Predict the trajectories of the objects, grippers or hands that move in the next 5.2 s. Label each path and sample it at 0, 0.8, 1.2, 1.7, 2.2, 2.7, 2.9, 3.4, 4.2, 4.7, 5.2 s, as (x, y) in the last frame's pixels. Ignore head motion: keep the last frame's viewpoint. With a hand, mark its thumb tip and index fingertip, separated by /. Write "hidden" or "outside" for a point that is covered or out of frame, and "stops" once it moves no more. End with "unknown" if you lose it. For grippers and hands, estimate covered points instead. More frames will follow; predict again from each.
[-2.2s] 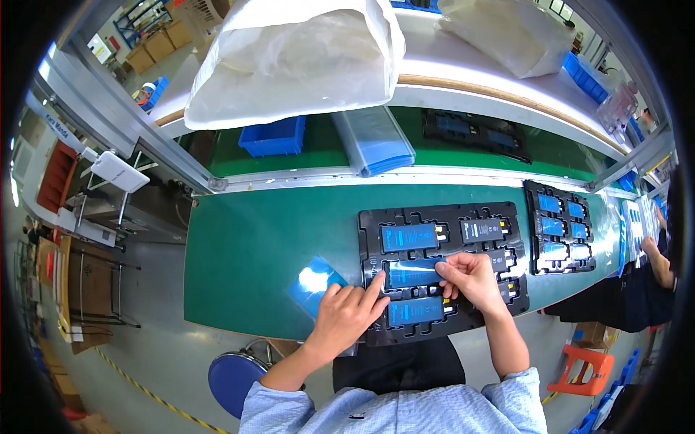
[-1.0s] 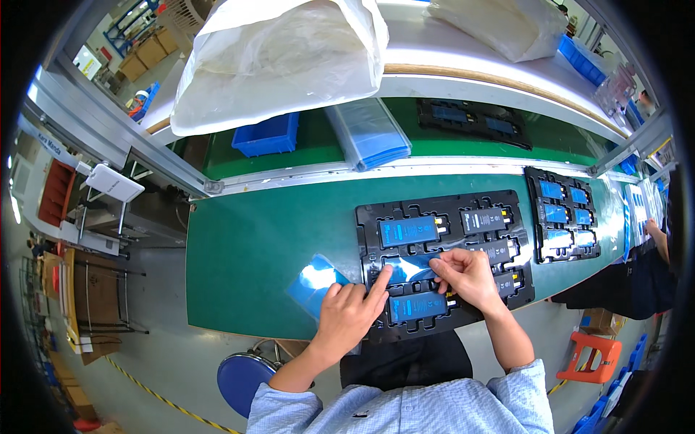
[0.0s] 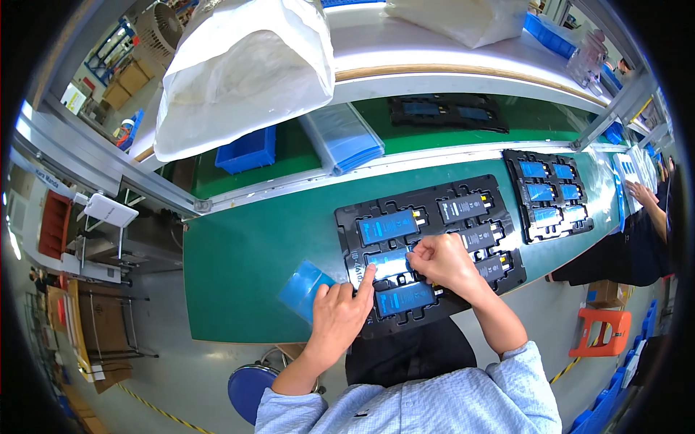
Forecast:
blue protective film: hidden hidden (434, 345) (452, 351) (463, 338) (495, 309) (492, 273) (476, 273) stops
clear film backing sheet: (312, 298) (405, 364) (426, 367) (445, 363) (459, 357) (457, 362) (463, 357) (446, 347) (445, 350) (449, 357) (453, 364)
left hand: (368, 292)/(372, 268) (399, 363)/(404, 340) (410, 357)/(407, 323) (436, 360)/(432, 330) (445, 349)/(444, 340) (442, 333)/(429, 341) (451, 315)/(447, 307) (454, 305)/(453, 291) (451, 308)/(458, 288) (450, 311)/(457, 287) (460, 326)/(468, 305)
right hand: (409, 258)/(420, 259) (430, 357)/(428, 345) (454, 352)/(450, 346) (470, 348)/(473, 340) (476, 341)/(475, 336) (511, 303)/(507, 300) (510, 269)/(505, 271) (492, 267)/(489, 272) (490, 267)/(487, 269) (487, 268)/(487, 270) (497, 302)/(502, 298)

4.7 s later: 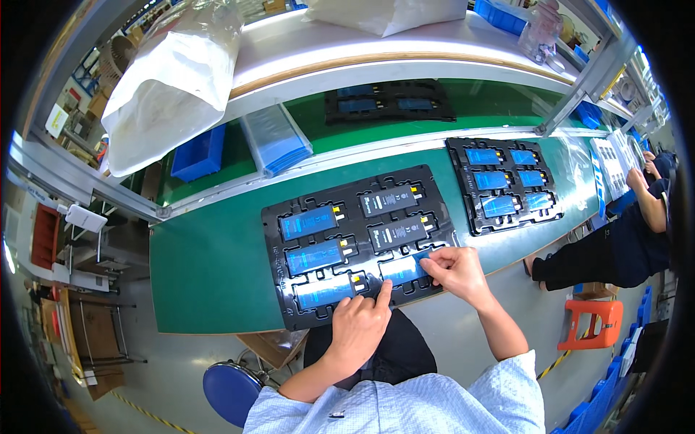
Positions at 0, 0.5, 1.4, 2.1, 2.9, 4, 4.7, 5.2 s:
blue protective film: hidden hidden (410, 337) (422, 323) (396, 235) stops
clear film backing sheet: (378, 355) (381, 362) (405, 352) (400, 350) (371, 321) (371, 320) (382, 341) (391, 356)
left hand: (383, 307)/(389, 283) (389, 323)/(395, 302) (388, 345)/(390, 336) (386, 334)/(367, 342) (372, 266)/(368, 252) (371, 274)/(377, 249) (368, 275)/(374, 256) (387, 334)/(378, 304)
right hand: (424, 263)/(427, 265) (436, 299)/(443, 295) (425, 340)/(427, 327) (449, 315)/(446, 309) (415, 225)/(415, 230) (413, 227)/(417, 232) (423, 242)/(437, 242) (420, 327)/(417, 329)

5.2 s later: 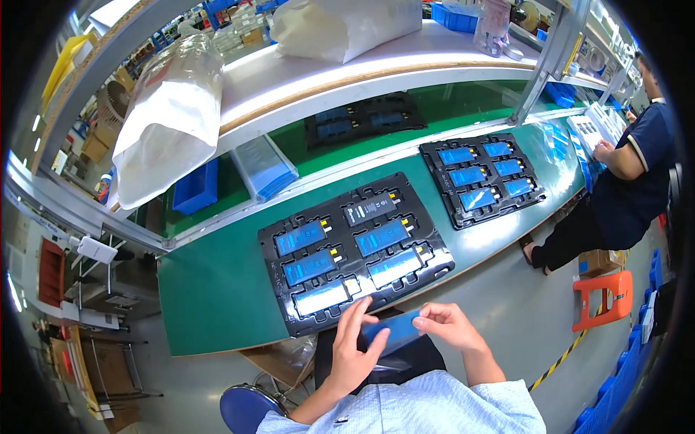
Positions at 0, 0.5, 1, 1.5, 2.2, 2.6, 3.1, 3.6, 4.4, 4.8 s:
blue protective film: (392, 331) (393, 380) (390, 372) (390, 365) (382, 212) (373, 214) (373, 214) (372, 213) stops
clear film backing sheet: (391, 353) (401, 389) (398, 382) (401, 373) (314, 293) (315, 272) (315, 271) (314, 270) (309, 282) (355, 353)
left hand: (384, 331)/(370, 303) (402, 374)/(413, 358) (398, 362)/(396, 359) (383, 345)/(400, 335) (333, 263)/(334, 245) (346, 252)/(346, 231) unknown
right hand: (416, 323)/(414, 326) (412, 373)/(406, 375) (408, 368)/(407, 358) (412, 351)/(409, 347) (401, 203)/(403, 210) (390, 205)/(394, 212) (390, 206)/(394, 211) (390, 206)/(393, 211) (399, 218)/(410, 216) (373, 343)/(369, 343)

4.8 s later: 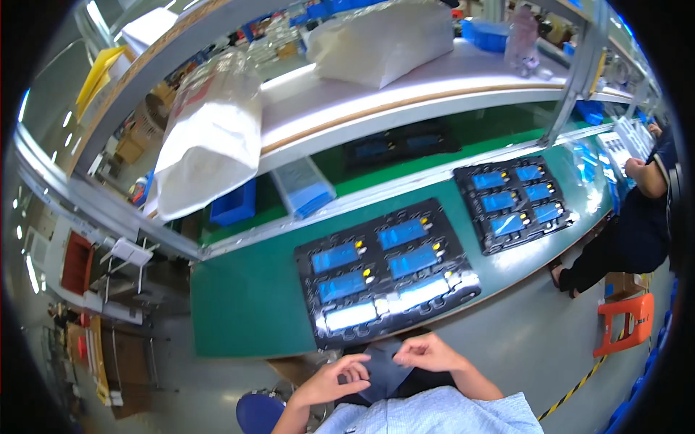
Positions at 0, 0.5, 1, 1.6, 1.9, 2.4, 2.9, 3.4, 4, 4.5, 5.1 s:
black plastic battery tray: (384, 271) (384, 271) (384, 271) (384, 271) (384, 271) (384, 271) (384, 271) (384, 271) (384, 271) (388, 270) (491, 209)
blue protective film: (341, 286) (341, 286) (341, 286) (341, 286) (341, 286) (341, 286) (341, 286) (341, 286) (341, 286) (341, 286) (464, 211)
blue protective film: (421, 291) (421, 291) (421, 291) (421, 291) (421, 291) (421, 291) (421, 291) (421, 291) (421, 291) (421, 291) (527, 226)
blue protective film: (413, 260) (413, 260) (413, 260) (413, 260) (413, 260) (413, 260) (413, 260) (413, 260) (413, 260) (413, 260) (517, 201)
blue protective film: (402, 233) (402, 233) (402, 233) (402, 233) (402, 233) (402, 233) (402, 233) (402, 233) (402, 233) (402, 233) (507, 178)
clear film backing sheet: (380, 369) (319, 367) (310, 359) hidden hidden hidden hidden hidden hidden hidden hidden
left hand: (365, 386)/(369, 358) (301, 377)/(300, 376) (360, 355)/(358, 353) outside outside outside outside outside (309, 304)/(287, 290) (320, 303)/(304, 288) (430, 234)/(428, 225)
right hand: (399, 360)/(394, 360) (392, 344)/(400, 345) (371, 384)/(381, 379) (324, 395)/(334, 387) (327, 392)/(335, 385) (330, 372)/(338, 366) (331, 362)/(336, 357) (332, 363)/(334, 357) (496, 274)/(495, 276) (473, 258)/(480, 266) (550, 205)/(550, 218)

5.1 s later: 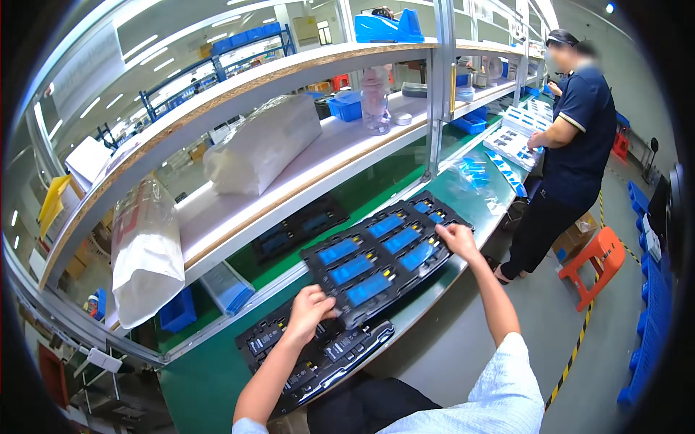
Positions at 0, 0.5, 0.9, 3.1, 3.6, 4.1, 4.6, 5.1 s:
black plastic battery tray: (380, 257) (408, 238) stops
blue protective film: (351, 270) (386, 248) (391, 247) stops
blue protective film: (417, 256) (438, 234) stops
blue protective film: (401, 240) (423, 220) stops
blue protective film: (386, 226) (409, 210) stops
left hand: (331, 299)/(328, 291) (370, 274)/(361, 266) (376, 275)/(361, 262) unknown
right hand: (437, 228)/(444, 237) (451, 212)/(461, 218) (456, 212)/(464, 218) unknown

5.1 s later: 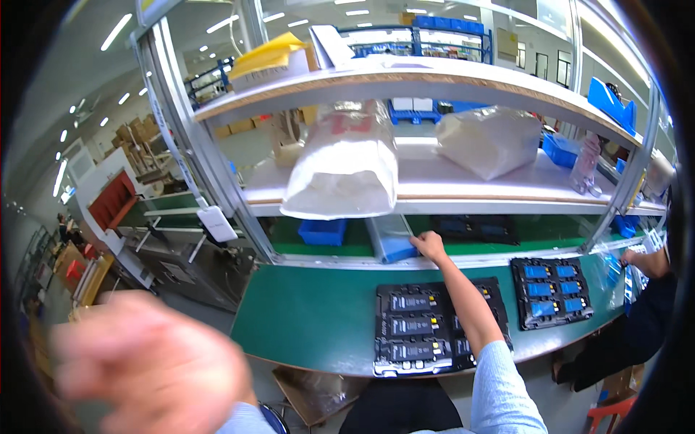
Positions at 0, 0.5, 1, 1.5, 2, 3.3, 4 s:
left hand: outside/(80, 387) (372, 269)/(369, 253) (371, 267)/(368, 254) (369, 261)/(373, 254) (380, 257)/(377, 246) (388, 264)/(386, 250) (389, 257)/(386, 252)

